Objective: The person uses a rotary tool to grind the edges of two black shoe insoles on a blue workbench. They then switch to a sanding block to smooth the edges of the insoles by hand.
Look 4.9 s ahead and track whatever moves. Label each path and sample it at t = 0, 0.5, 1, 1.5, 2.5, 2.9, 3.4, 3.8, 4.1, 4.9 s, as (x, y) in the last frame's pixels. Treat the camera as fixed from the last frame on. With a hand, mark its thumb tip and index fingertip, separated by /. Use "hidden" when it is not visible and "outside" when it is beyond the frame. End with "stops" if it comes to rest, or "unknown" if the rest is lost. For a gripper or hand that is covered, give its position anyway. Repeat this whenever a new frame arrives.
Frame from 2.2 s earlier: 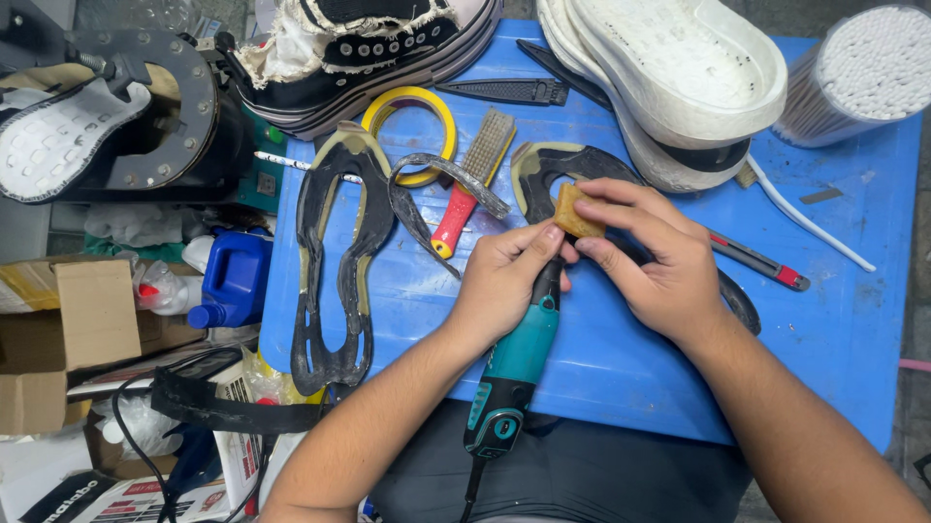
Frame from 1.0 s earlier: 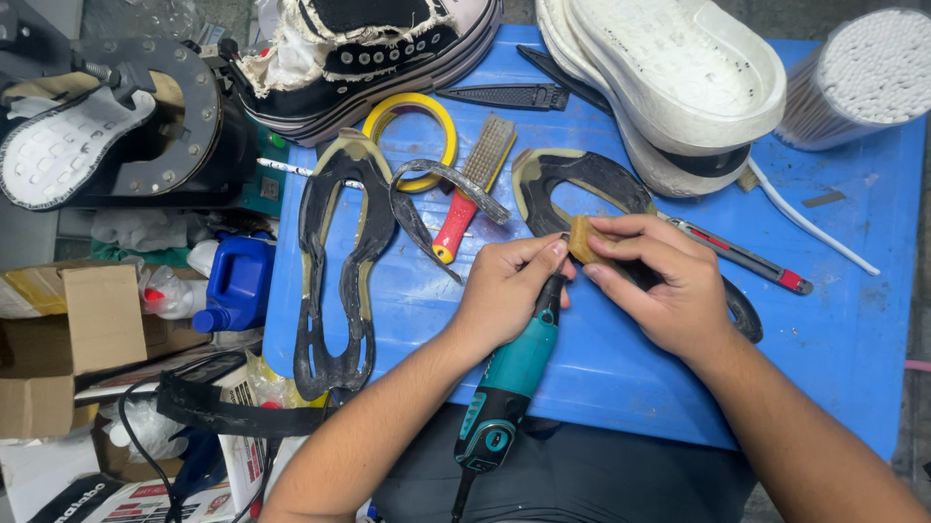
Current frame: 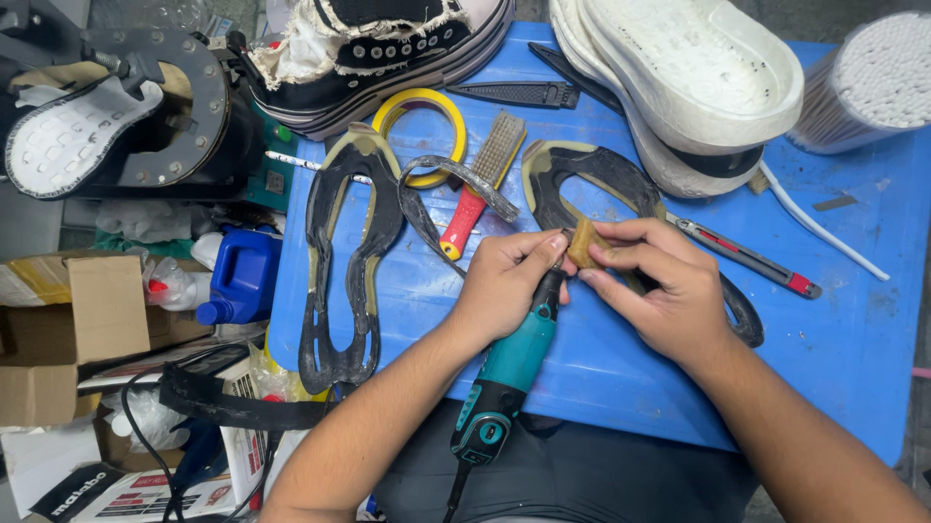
small tan block: (585, 244) (596, 259) (655, 296) (562, 220) (562, 223) (573, 219) (573, 245) (570, 225) (556, 230) (556, 231)
black cut-out shoe insole: (644, 240) (644, 240) (698, 271) (703, 279) stops
left hand: (559, 240)/(574, 266) (546, 230)/(572, 228) (550, 234)/(578, 228) (542, 234)/(560, 258) (549, 238)/(563, 259) (546, 235)/(559, 261) (538, 232)/(557, 249) (542, 228)/(553, 246) (544, 233)/(547, 250) (540, 231)/(546, 252)
right hand: (587, 275)/(596, 253) (600, 289)/(604, 262) (658, 321)/(663, 289) (571, 248)/(570, 217) (569, 255)/(573, 231) (579, 253)/(587, 219) (583, 274)/(583, 243) (569, 253)/(567, 204) (560, 257)/(555, 211) (558, 264)/(552, 217)

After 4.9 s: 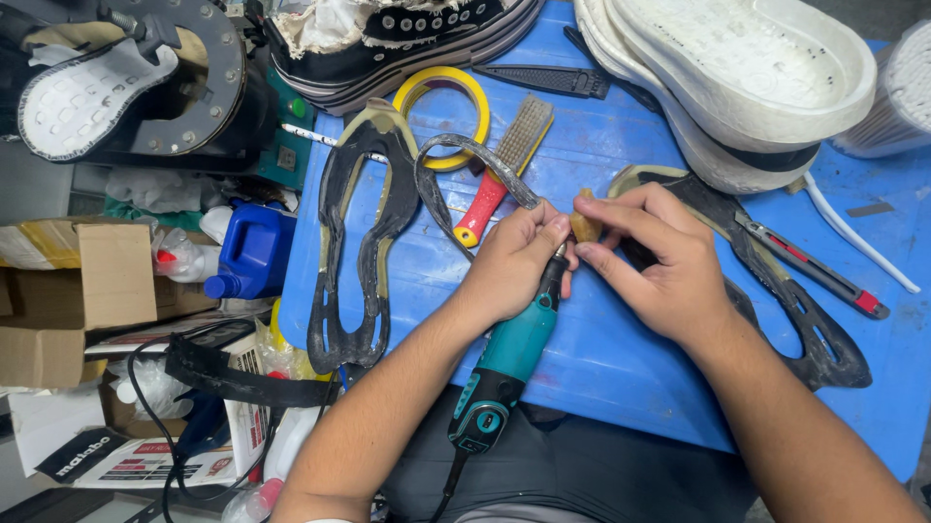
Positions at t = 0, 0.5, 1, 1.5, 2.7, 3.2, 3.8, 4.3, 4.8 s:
small tan block: (585, 219) (597, 215) (588, 255) (585, 228) (586, 239) (590, 218) (589, 223) (597, 220) (598, 228)
right hand: (584, 253)/(582, 204) (596, 240)/(603, 186) (591, 279)/(584, 234) (585, 259)/(584, 210) (581, 266)/(585, 219) (593, 246)/(595, 196) (589, 247)/(590, 198) (598, 241)/(604, 193) (596, 254)/(606, 206)

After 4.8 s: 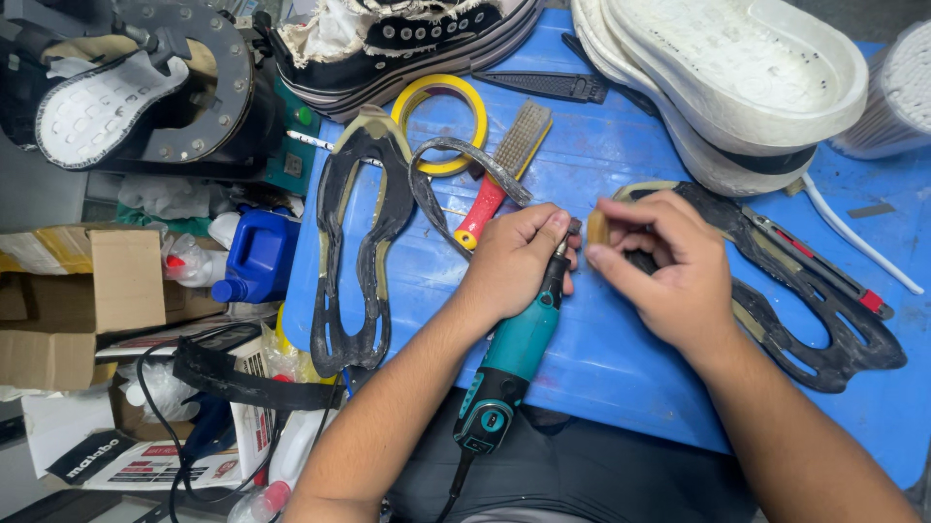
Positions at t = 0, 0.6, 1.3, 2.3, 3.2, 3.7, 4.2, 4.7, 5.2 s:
small tan block: (596, 228) (586, 266) (590, 248) (592, 208) (589, 215) (601, 229) (582, 261) (590, 242) (602, 228)
right hand: (594, 253)/(604, 205) (579, 291)/(579, 249) (595, 269)/(588, 228) (596, 239)/(600, 182) (588, 241)/(595, 191) (598, 252)/(611, 206) (581, 289)/(579, 244) (587, 268)/(588, 224) (609, 236)/(604, 189)

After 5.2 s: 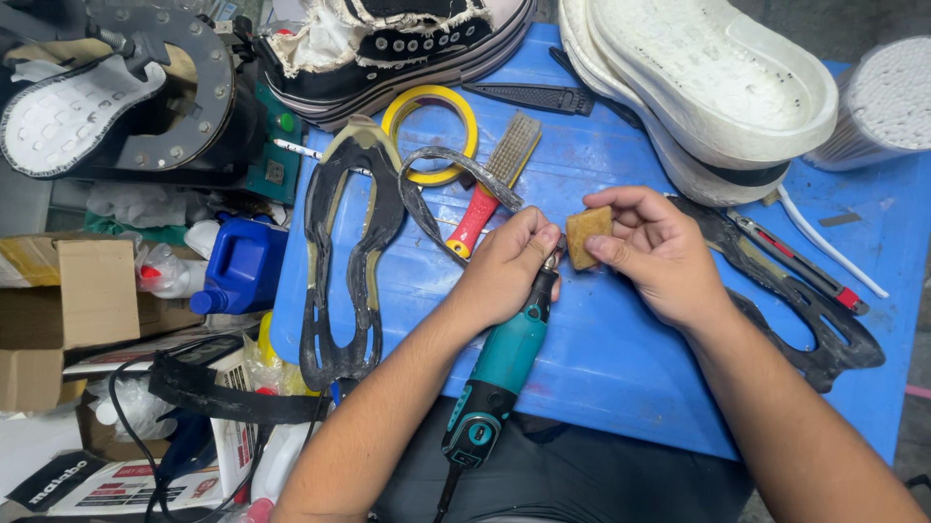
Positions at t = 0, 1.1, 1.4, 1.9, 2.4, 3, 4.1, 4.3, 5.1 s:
small tan block: (588, 237) (579, 259) (578, 244) (583, 248) (583, 256) (575, 258) (591, 224) (593, 220) (581, 250)
left hand: (556, 228)/(551, 252) (549, 226)/(549, 248) (553, 225)/(546, 247) (554, 228)/(548, 246) (549, 227)/(547, 245) (549, 227)/(552, 248) (549, 211)/(560, 238) (550, 219)/(545, 221) (540, 218)/(547, 230)
right hand: (595, 245)/(590, 200) (576, 260)/(569, 237) (576, 242)/(570, 219) (578, 247)/(572, 226) (579, 254)/(572, 236) (574, 259)/(566, 239) (594, 258)/(602, 215) (594, 255)/(607, 218) (577, 280)/(579, 227)

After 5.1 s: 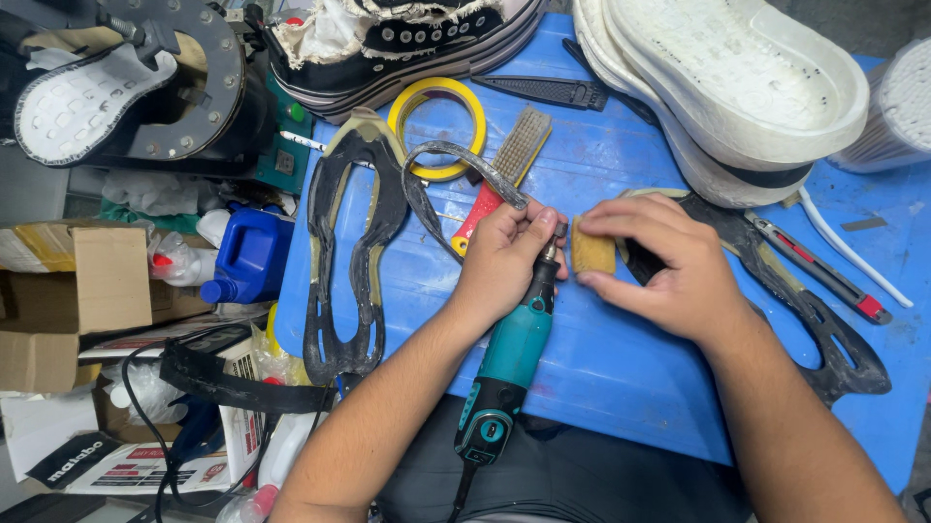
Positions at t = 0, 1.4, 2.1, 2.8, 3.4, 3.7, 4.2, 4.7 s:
teal rotary tool: (512, 360) (512, 361) (516, 361) (522, 366) (530, 366) stops
small tan block: (592, 250) (579, 235) (581, 217) (574, 223) (573, 216) (578, 254) (591, 224) (578, 222)
right hand: (587, 280)/(590, 226) (572, 266)/(579, 235) (578, 253)/(585, 218) (571, 255)/(584, 231) (573, 247)/(576, 220) (586, 273)/(576, 258) (599, 238)/(600, 196) (579, 224)/(574, 193)

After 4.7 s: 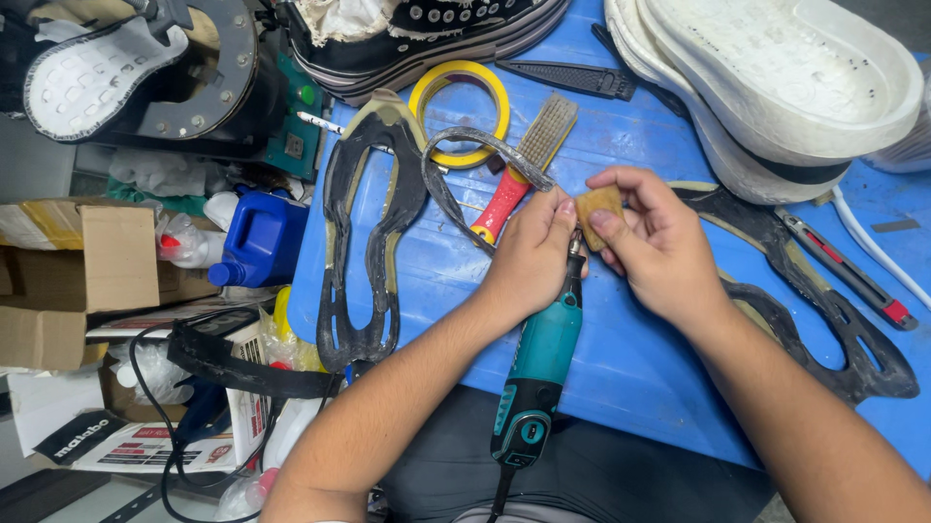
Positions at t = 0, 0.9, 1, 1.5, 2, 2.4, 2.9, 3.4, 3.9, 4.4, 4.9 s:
small tan block: (598, 215) (605, 214) (604, 214) (605, 222) (606, 229) (609, 242) (607, 239) (607, 250) (618, 206) (600, 231) (599, 220)
black cut-out shoe insole: (774, 286) (785, 296) (781, 295) (781, 295) (786, 299) (794, 301) (808, 303) stops
right hand: (598, 217)/(594, 185) (603, 211)/(602, 186) (602, 210)/(601, 186) (605, 214)/(600, 192) (607, 218)/(605, 197) (608, 232)/(604, 214) (606, 229)/(604, 212) (604, 243)/(603, 224) (619, 202)/(618, 171) (601, 238)/(595, 206) (604, 221)/(596, 197)

